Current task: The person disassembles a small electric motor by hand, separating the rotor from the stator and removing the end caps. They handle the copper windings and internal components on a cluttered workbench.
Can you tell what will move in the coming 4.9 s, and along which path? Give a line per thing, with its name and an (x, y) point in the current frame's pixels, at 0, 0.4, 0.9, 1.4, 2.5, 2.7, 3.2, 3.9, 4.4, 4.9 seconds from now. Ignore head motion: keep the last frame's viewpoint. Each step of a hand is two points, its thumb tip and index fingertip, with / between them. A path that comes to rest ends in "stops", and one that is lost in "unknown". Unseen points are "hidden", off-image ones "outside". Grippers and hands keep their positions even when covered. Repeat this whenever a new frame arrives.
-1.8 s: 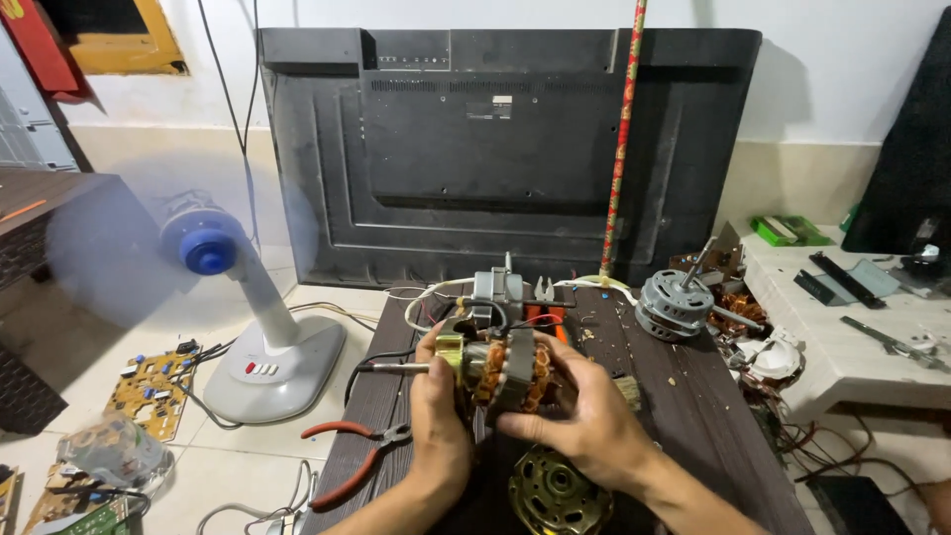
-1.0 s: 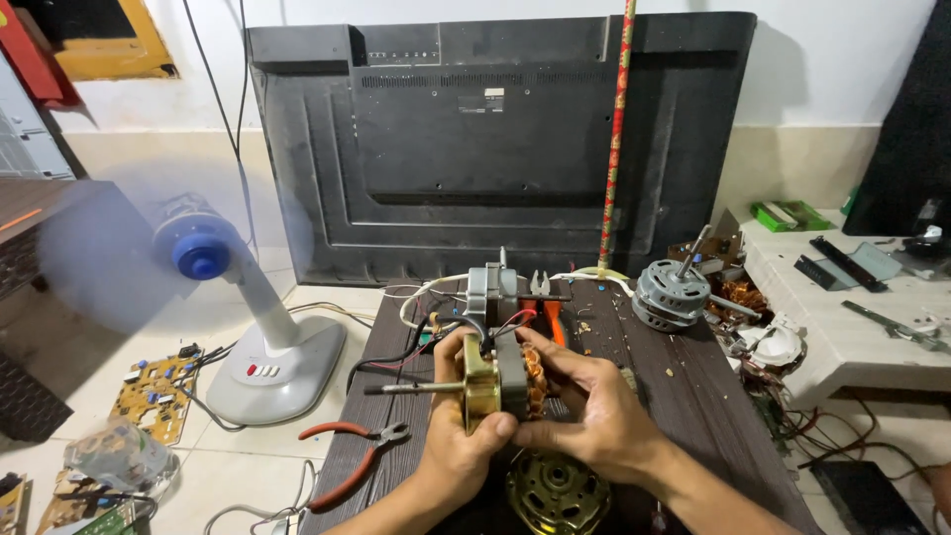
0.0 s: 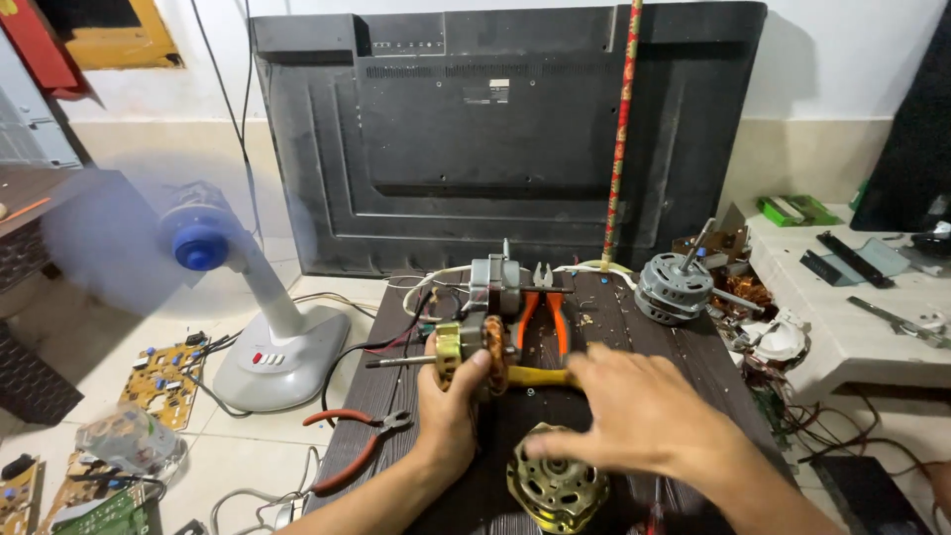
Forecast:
stator with copper windings: (489, 352) (483, 352) (493, 355) (488, 354) (499, 372) (504, 375) (495, 362) (485, 362) (494, 365) (493, 363)
rotor shaft with brass front cap: (449, 354) (444, 351) (459, 361) (454, 357) (462, 376) (464, 379) (459, 371) (443, 353) (461, 366) (459, 364)
brass rear end cap: (557, 481) (541, 452) (523, 365) (513, 361) (538, 380) (544, 382) (534, 371) (537, 370) (532, 373) (528, 380)
left hand: (483, 358)/(473, 336) (478, 350)/(479, 348) (494, 370)/(482, 339) (488, 369)/(497, 348) (504, 409)/(475, 323) (505, 417)/(471, 325) (497, 392)/(471, 322) (466, 349)/(502, 341) (496, 379)/(490, 351) (494, 378)/(489, 346)
right hand: (518, 451)/(558, 364) (530, 477)/(553, 426) (526, 399)/(533, 325) (514, 413)/(530, 315) (531, 432)/(542, 331) (533, 436)/(543, 331) (526, 425)/(538, 324) (549, 374)/(547, 317) (542, 383)/(541, 326) (532, 404)/(538, 328)

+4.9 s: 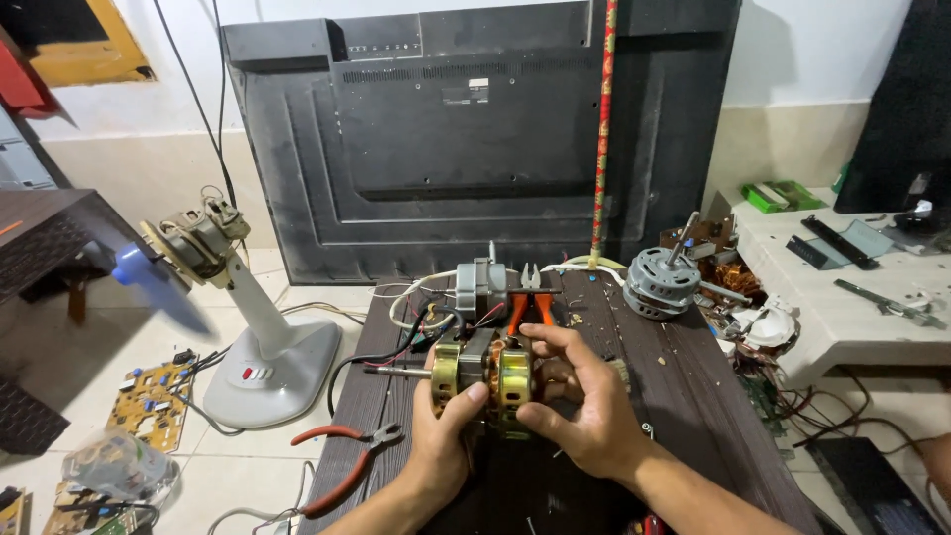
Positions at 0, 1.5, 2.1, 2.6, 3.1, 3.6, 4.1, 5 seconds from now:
stator with copper windings: (480, 372) (482, 373) (464, 365) (509, 387) (508, 379) (503, 377) (523, 351) (532, 354)
rotor shaft with brass front cap: (446, 374) (448, 376) (419, 363) (469, 375) (464, 354) (455, 351) (440, 356) (411, 353)
brass rear end cap: (514, 389) (520, 384) (547, 451) stops
left hand: (481, 388)/(476, 354) (482, 393)/(470, 338) (453, 365)/(470, 341) (499, 391)/(484, 329) (489, 340)/(515, 360) (480, 347)/(493, 349) (418, 340)/(468, 341) (414, 362)/(442, 313)
right hand: (519, 413)/(523, 333) (527, 412)/(532, 332) (499, 441)/(505, 349) (504, 423)/(509, 345) (513, 412)/(517, 328) (512, 411)/(516, 330) (533, 393)/(548, 322) (522, 410)/(549, 314)

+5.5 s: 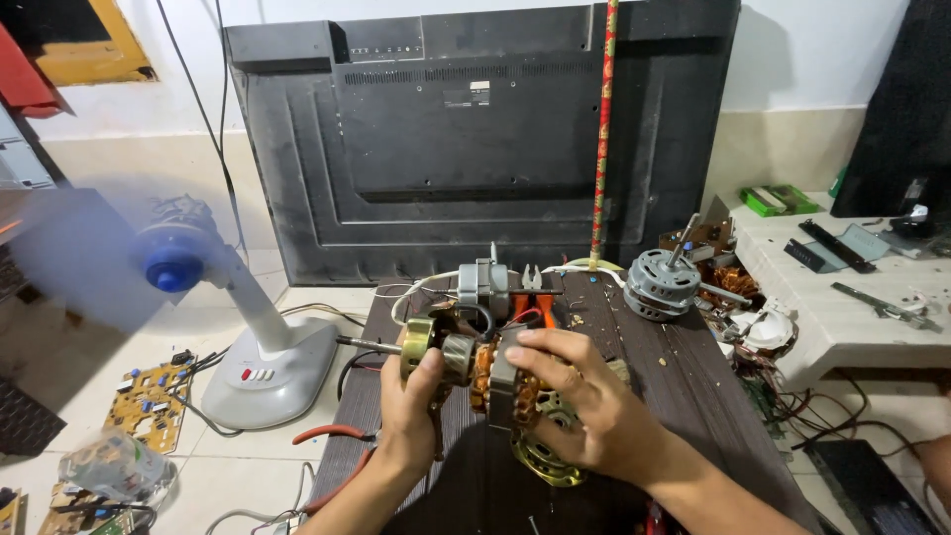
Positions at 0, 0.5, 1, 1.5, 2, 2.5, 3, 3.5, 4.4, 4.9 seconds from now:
stator with copper windings: (505, 383) (507, 379) (539, 357) (524, 385) (524, 381) (525, 385) (506, 367) (504, 362) (502, 380) (494, 378)
rotor shaft with brass front cap: (428, 354) (430, 353) (421, 370) (469, 396) (470, 387) (473, 372) (455, 360) (452, 358) (449, 379) (436, 372)
left hand: (435, 352)/(451, 335) (442, 356)/(460, 334) (448, 402)/(429, 311) (512, 462)/(470, 329) (482, 457)/(472, 328) (497, 405)/(488, 334) (479, 378)/(475, 307) (448, 382)/(480, 303) (472, 442)/(473, 318) (451, 425)/(471, 309)
right hand: (523, 411)/(518, 351) (523, 409)/(522, 351) (547, 380)/(532, 345) (537, 368)/(503, 358) (538, 346)/(529, 365) (547, 331)/(507, 351) (513, 389)/(509, 357) (501, 404)/(510, 349) (498, 443)/(502, 349) (492, 446)/(507, 333)

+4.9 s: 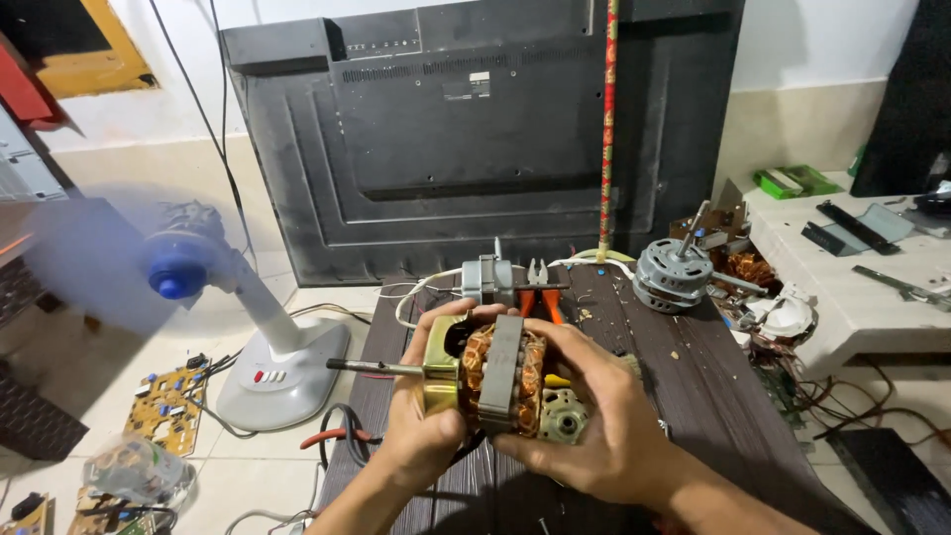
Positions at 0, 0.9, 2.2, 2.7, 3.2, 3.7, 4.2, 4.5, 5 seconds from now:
stator with copper windings: (502, 374) (515, 369) (503, 370) (513, 366) (535, 318) (541, 359) (571, 379) (583, 398) (568, 375)
rotor shaft with brass front cap: (441, 370) (459, 366) (455, 368) (464, 364) (486, 308) (467, 313) (466, 320) (475, 324) (480, 321)
left hand: (457, 425)/(476, 304) (485, 418)/(480, 302) (469, 405)/(478, 311) (477, 406)/(484, 307) (500, 327)/(512, 271) (476, 349)/(490, 271) (456, 344)/(499, 294) (470, 353)/(507, 291) (484, 357)/(510, 283)
right hand: (501, 444)/(514, 328) (510, 431)/(518, 332) (496, 435)/(509, 335) (507, 418)/(510, 335) (521, 367)/(533, 296) (605, 388)/(551, 324) (606, 388)/(567, 358) (609, 407)/(584, 368) (615, 371)/(570, 340)

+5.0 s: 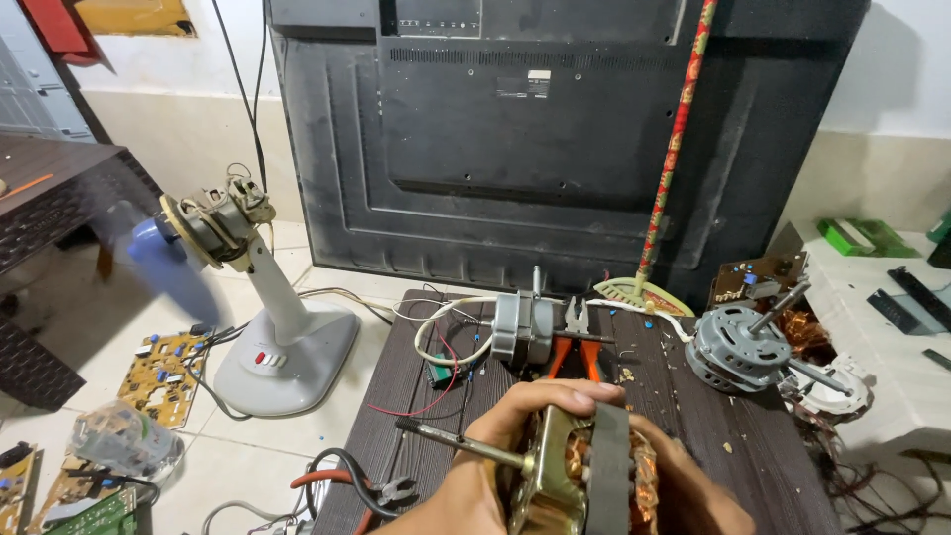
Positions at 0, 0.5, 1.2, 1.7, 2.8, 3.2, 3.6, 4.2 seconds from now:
stator with copper windings: (611, 473) (590, 436) (613, 428) (619, 435) (652, 417) (659, 413) (665, 419) (666, 424)
rotor shaft with brass front cap: (544, 470) (538, 430) (566, 425) (564, 434) (508, 406) (526, 410) (557, 452) (539, 419)
left hand: outside/(583, 406) (526, 502)/(570, 360) (544, 463)/(577, 345) (584, 527)/(577, 354) (502, 444)/(519, 329) (516, 454)/(537, 336) (549, 504)/(577, 375) (527, 457)/(556, 347)
right hand: (672, 487)/(616, 425) (573, 498)/(595, 392) (612, 469)/(597, 382) (599, 496)/(586, 411) (657, 434)/(635, 397) (662, 409)/(594, 376) (686, 409)/(591, 405) (685, 410)/(598, 403)

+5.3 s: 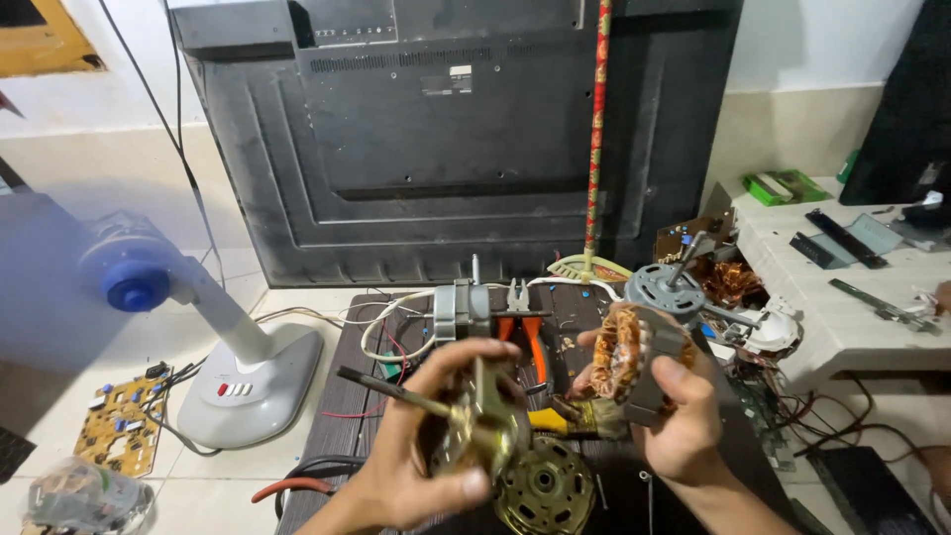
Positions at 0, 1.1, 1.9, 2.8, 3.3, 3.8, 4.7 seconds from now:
stator with copper windings: (639, 361) (619, 366) (594, 401) (556, 435) (567, 413) (587, 433) (586, 425)
rotor shaft with brass front cap: (480, 421) outside outside outside outside outside hidden
red-handled cutting pliers: (302, 489) (302, 489) (302, 489) (302, 489) (302, 489) outside hidden
left hand: (482, 476)/(500, 356) outside (651, 483)/(609, 415) (622, 482)/(506, 373) (627, 444)/(489, 368) (642, 464)/(501, 373) (642, 453)/(537, 394)
right hand: (657, 364)/(609, 322) (656, 353)/(626, 362) (621, 403)/(637, 344) (630, 367)/(647, 348) outside outside/(285, 505) outside

